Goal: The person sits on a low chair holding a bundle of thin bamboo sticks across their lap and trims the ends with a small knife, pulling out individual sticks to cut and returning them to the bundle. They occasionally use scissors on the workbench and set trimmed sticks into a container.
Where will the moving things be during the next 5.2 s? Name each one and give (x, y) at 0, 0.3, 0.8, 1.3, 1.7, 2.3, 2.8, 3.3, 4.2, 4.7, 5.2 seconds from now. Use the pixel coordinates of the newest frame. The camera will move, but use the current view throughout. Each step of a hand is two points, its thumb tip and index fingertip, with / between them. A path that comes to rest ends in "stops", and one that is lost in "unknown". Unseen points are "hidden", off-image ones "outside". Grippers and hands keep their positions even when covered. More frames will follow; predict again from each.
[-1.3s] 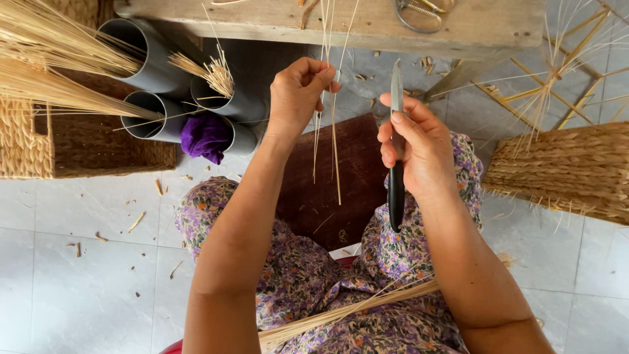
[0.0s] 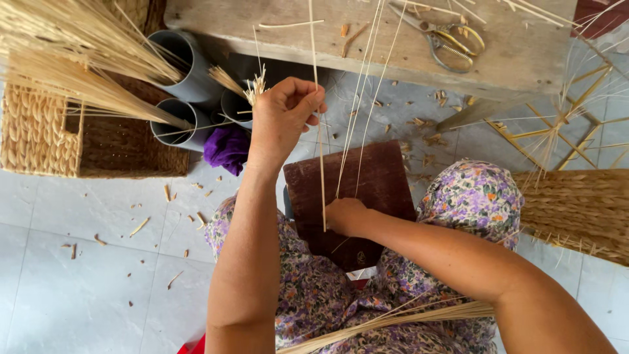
metal scissors: (437, 35) (437, 35) (431, 33) (507, 13) (431, 62) (431, 50) (450, 51) (444, 56) (455, 44) hidden hidden
thin bamboo stick: (317, 98) (312, 93) (324, 85) (327, 81) (336, 87) (306, 82) (187, 82) (205, 79) hidden hidden hidden
left hand: (319, 92)/(319, 93) (315, 93)/(316, 93) (324, 93)/(324, 94) (325, 94)/(323, 92) (332, 98)/(330, 94) (301, 82)/(302, 76) (165, 61)/(166, 69) (197, 75)/(195, 69) (201, 62)/(206, 58) unknown
right hand: (332, 224)/(330, 222) (382, 91)/(380, 89) (443, 48)/(449, 16) (485, 43)/(509, 6) (427, 81)/(425, 49) (426, 69)/(424, 41) (434, 56)/(435, 32) (428, 58)/(427, 35) (446, 46)/(475, 10) unknown

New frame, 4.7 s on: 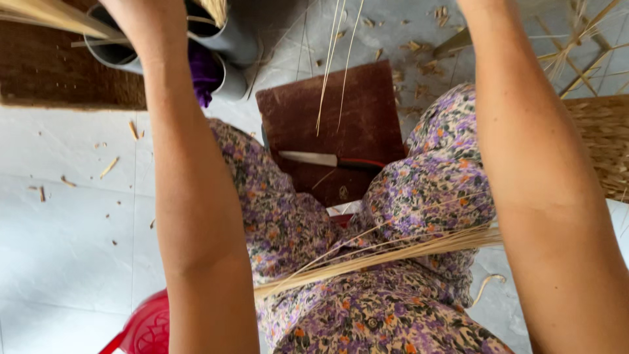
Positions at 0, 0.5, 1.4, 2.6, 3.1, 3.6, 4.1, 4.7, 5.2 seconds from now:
black-handled knife: (332, 160) (322, 160) (579, 244) (559, 288) (558, 286) (556, 284) (488, 297) (534, 290) (463, 316)
thin bamboo stick: hidden hidden hidden hidden (420, 239) (428, 242) (478, 239) (479, 255) (452, 240)

